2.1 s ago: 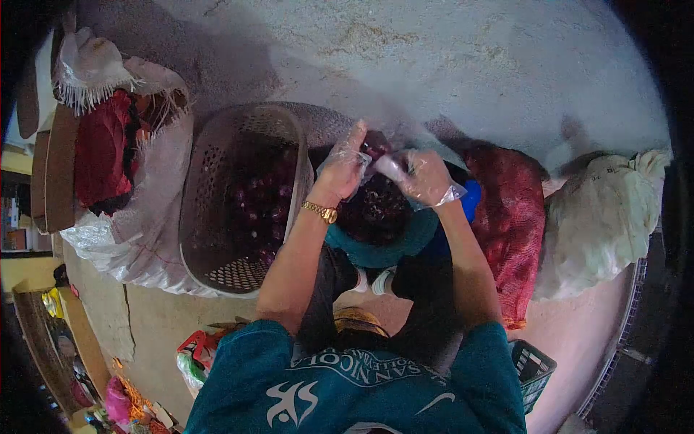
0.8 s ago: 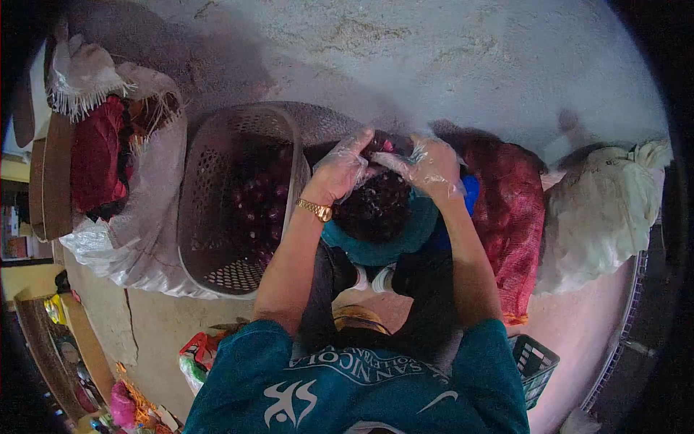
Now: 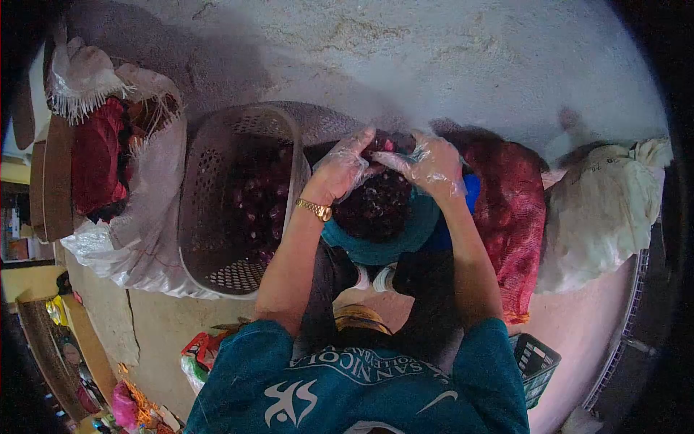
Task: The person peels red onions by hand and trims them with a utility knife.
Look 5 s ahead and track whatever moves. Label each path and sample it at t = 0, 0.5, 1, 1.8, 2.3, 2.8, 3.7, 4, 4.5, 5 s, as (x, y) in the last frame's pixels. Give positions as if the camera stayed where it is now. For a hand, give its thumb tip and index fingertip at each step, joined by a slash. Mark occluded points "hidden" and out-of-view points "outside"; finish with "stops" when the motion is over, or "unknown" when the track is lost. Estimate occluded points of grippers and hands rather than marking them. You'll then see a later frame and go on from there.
red onion: (380, 145) (379, 144) (380, 144) (379, 144) (379, 144) (377, 143) (378, 144) (377, 143) (360, 137) (368, 144)
red utility knife: (408, 143) (406, 148) (410, 143) (411, 143) (411, 144) (408, 148) (409, 144) (405, 150) (396, 162) (402, 147)
left hand: (369, 129)/(380, 133) (370, 131)/(379, 133) (370, 132)/(378, 133) (368, 129)/(380, 133) (368, 131)/(380, 130) (369, 131)/(379, 132) (368, 130)/(382, 134) (366, 127)/(383, 134) (341, 120)/(357, 125) (352, 125)/(362, 127)
right hand: (382, 160)/(415, 139) (384, 156)/(408, 150) (386, 157)/(419, 141) (384, 162)/(418, 139) (387, 159)/(418, 141) (387, 154)/(410, 144) (388, 156)/(415, 144) (385, 155)/(410, 150) (378, 175)/(405, 171) (377, 166)/(404, 147)

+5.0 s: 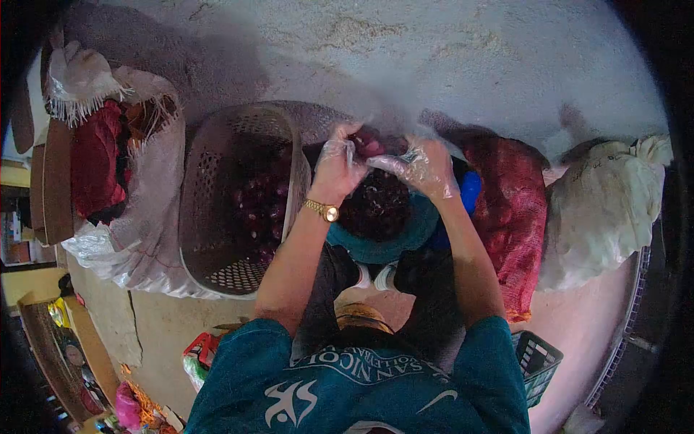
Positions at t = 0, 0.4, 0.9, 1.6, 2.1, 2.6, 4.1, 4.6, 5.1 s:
red onion: (368, 142) (374, 140) (380, 143) (378, 140) (373, 140) (379, 142) (350, 134) (375, 152) (373, 144)
red utility knife: (401, 145) (406, 143) (407, 143) (403, 150) (408, 143) (411, 146) (395, 169) (400, 154) (401, 151)
left hand: (351, 124)/(361, 125) (357, 121)/(376, 122) (364, 121)/(382, 125) (364, 123)/(380, 124) (362, 122)/(373, 119) (367, 123)/(383, 124) (324, 111)/(355, 121) (357, 122)/(368, 147) (351, 119)/(376, 134)
right hand: (376, 164)/(404, 145) (382, 162)/(411, 141) (383, 164)/(411, 138) (381, 158)/(399, 155) (387, 154)/(410, 142) (390, 150)/(408, 144) (376, 192)/(403, 174) (380, 176)/(405, 144) (379, 166)/(403, 142)

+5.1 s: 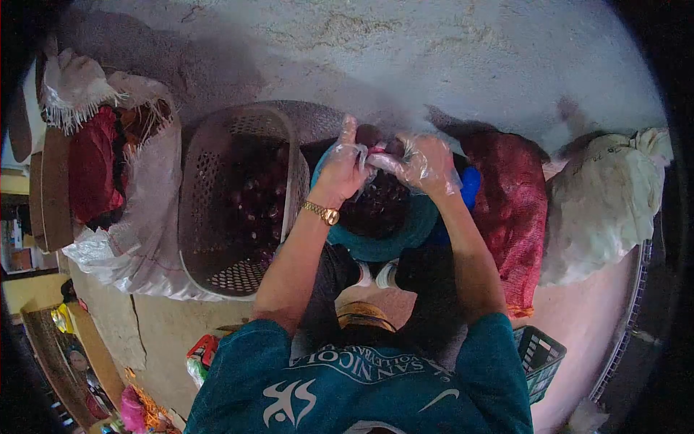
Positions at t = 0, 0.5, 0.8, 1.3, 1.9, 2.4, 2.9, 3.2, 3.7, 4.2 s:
red onion: (370, 141) (370, 137) (350, 126) (364, 142) (374, 142) (370, 140) (354, 131) (360, 137) (374, 143) (372, 139)
red utility knife: (398, 148) (397, 158) (394, 165) (398, 148) (397, 148) (394, 157) (393, 165) (396, 155) (401, 146) (398, 152)
left hand: (347, 117)/(372, 131) (354, 116)/(369, 119) (323, 109)/(353, 113) (350, 116)/(370, 124) (356, 120)/(376, 133) (353, 117)/(370, 126) (335, 113)/(355, 118) (344, 114)/(362, 123) (358, 121)/(376, 128) (359, 119)/(373, 128)
right hand: (376, 163)/(400, 139) (374, 169)/(397, 158) (373, 180)/(400, 169) (378, 169)/(404, 144) (380, 160)/(400, 140) (373, 166)/(399, 164) (373, 180)/(403, 174) (375, 178)/(401, 160) (382, 165)/(404, 136) (377, 161)/(395, 155)

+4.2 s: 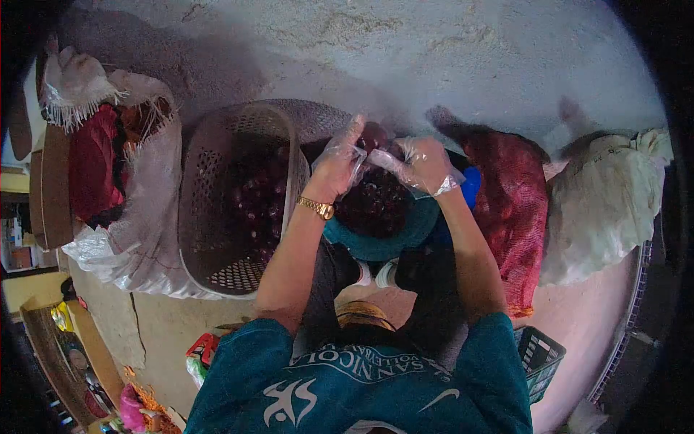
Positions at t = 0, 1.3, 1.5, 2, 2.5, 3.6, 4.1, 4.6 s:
red onion: (372, 138) (373, 145) (372, 144) (366, 142) (351, 134) (358, 130) (360, 134) (375, 142)
red utility knife: (398, 151) (399, 148) (398, 150) (390, 163) (391, 160) (389, 170) (395, 153) (403, 142)
left hand: (359, 118)/(374, 128) (354, 116)/(380, 132) (354, 115)/(382, 135) (348, 113)/(368, 127) (331, 109)/(351, 119) (344, 114)/(355, 117) (346, 114)/(363, 126) (366, 122)/(381, 128)
right hand: (377, 160)/(395, 154) (381, 165)/(401, 139) (378, 163)/(392, 145) (370, 175)/(390, 165) (374, 177)/(397, 162) (367, 175)/(390, 176) (372, 177)/(397, 156) (376, 157)/(397, 139)

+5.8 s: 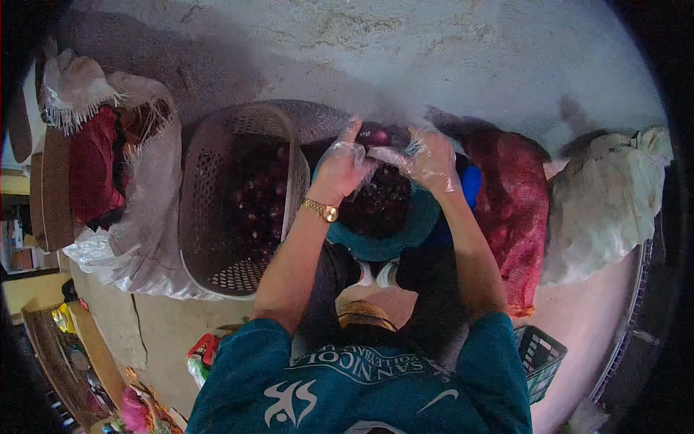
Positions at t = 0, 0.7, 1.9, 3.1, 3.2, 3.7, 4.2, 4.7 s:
red utility knife: (404, 138) (401, 144) (396, 159) (388, 149) (388, 149) (391, 148) (405, 135) (400, 135)
left hand: (355, 118)/(374, 128) (356, 117)/(375, 125) (389, 155)/(368, 107) (374, 155)/(364, 138) (376, 154)/(370, 145) (359, 153)/(352, 154) (396, 169)/(399, 161) (396, 166)/(402, 163)
right hand: (377, 156)/(410, 138) (379, 148)/(401, 141) (386, 167)/(401, 161) (375, 172)/(384, 147) (376, 172)/(385, 149) (377, 170)/(389, 149) (400, 121)/(394, 129) (533, 292)/(542, 289)

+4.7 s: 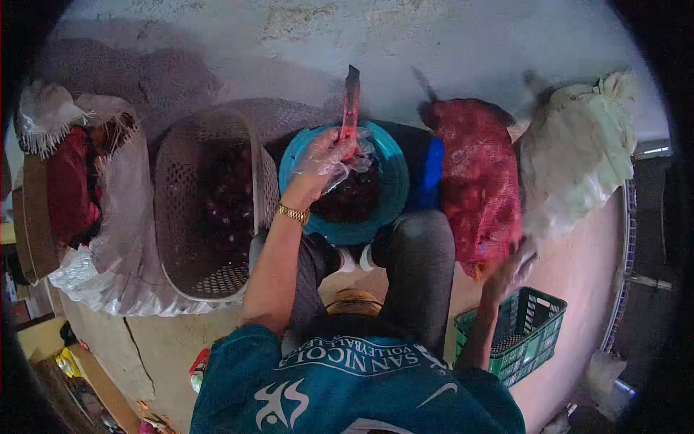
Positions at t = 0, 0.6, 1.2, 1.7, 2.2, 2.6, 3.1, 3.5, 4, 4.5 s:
red onion: hidden hidden hidden hidden hidden hidden hidden hidden (514, 286) (368, 140)
left hand: (351, 141)/(357, 138) (355, 145)/(359, 143) (356, 145)/(362, 142) (354, 144)/(359, 142) (353, 143)/(358, 141) (352, 142)/(357, 141) (353, 143)/(358, 139) (353, 142)/(358, 141) (357, 141)/(361, 147) (347, 145)/(345, 147)
right hand: (516, 245)/(524, 241) (506, 261)/(499, 267) (491, 262)/(490, 262) (479, 260)/(485, 252) (474, 235)/(479, 229) (475, 227)/(480, 219) (483, 219)/(489, 211) (510, 249)/(507, 237) (500, 288)/(504, 274) (361, 117)/(358, 117)

